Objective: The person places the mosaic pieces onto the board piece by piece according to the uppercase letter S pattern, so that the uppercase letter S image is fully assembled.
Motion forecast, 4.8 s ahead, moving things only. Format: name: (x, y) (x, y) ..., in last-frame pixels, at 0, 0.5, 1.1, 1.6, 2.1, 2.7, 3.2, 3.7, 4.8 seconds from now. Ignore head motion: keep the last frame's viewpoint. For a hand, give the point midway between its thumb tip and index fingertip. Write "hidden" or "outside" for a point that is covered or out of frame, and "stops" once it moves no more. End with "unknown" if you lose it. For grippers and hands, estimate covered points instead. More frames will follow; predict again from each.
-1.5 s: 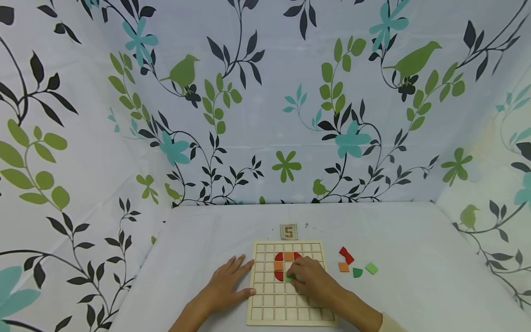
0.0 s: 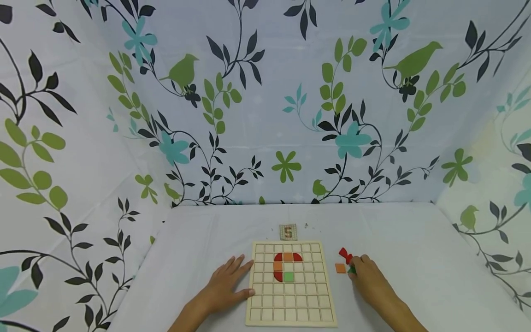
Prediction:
dark green quarter-circle tile: (353, 268) (354, 271) (347, 272) (317, 268) (302, 275) stops
right hand: (344, 271) (345, 272) (338, 274) (309, 270) (295, 281) (292, 281) (301, 275) (351, 261) (363, 261)

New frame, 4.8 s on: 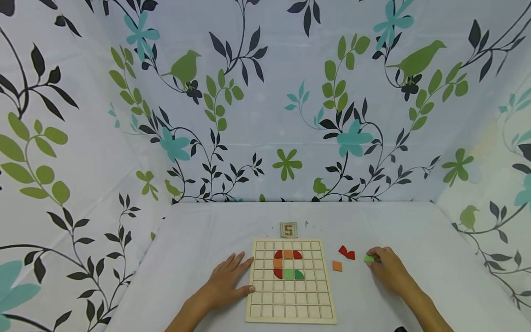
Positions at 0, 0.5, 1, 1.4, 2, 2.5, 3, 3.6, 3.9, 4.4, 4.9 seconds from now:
light green square tile: (369, 259) (360, 253) (328, 264) (303, 282) stops
red quarter-circle tile: (351, 255) (351, 255) (351, 255) (351, 255) (351, 255) (351, 255) (350, 254) (353, 261) (354, 263) (354, 271) (351, 275)
right hand: (363, 259) (351, 254) (321, 265) (297, 284) (296, 288) (305, 278) (343, 254) (344, 262) (345, 265) (345, 271) (342, 279)

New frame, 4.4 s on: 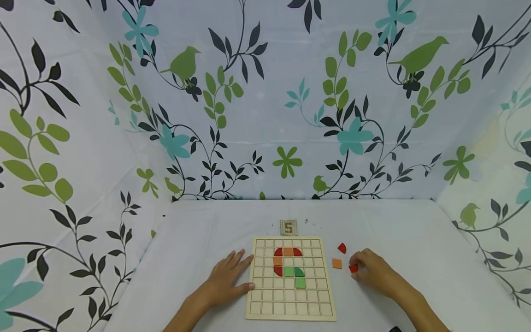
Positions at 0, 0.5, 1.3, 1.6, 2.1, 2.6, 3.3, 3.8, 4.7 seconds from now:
red quarter-circle tile: (353, 268) (350, 273) (313, 282) (301, 292) stops
right hand: (344, 269) (342, 277) (306, 285) (295, 294) (295, 296) (294, 294) (305, 281) (332, 260) (327, 262)

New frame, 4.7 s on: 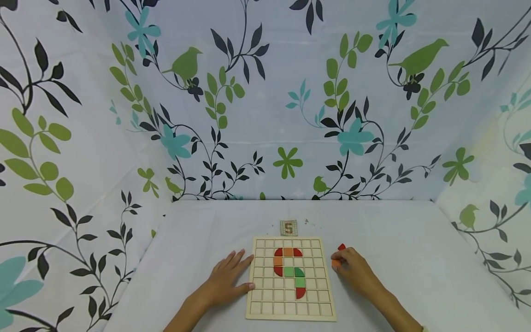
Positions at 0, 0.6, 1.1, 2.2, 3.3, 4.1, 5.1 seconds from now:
orange square tile: (336, 264) (329, 257) (297, 277) (291, 294) stops
right hand: (328, 262) (320, 255) (289, 276) (282, 299) (334, 248) (337, 254) (336, 249)

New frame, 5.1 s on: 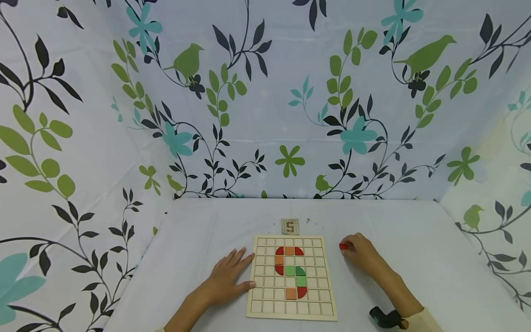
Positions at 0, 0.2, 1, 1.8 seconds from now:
red quarter-circle tile: (344, 246) (337, 245) (283, 280) (278, 291)
right hand: (337, 248) (330, 248) (278, 281) (271, 294)

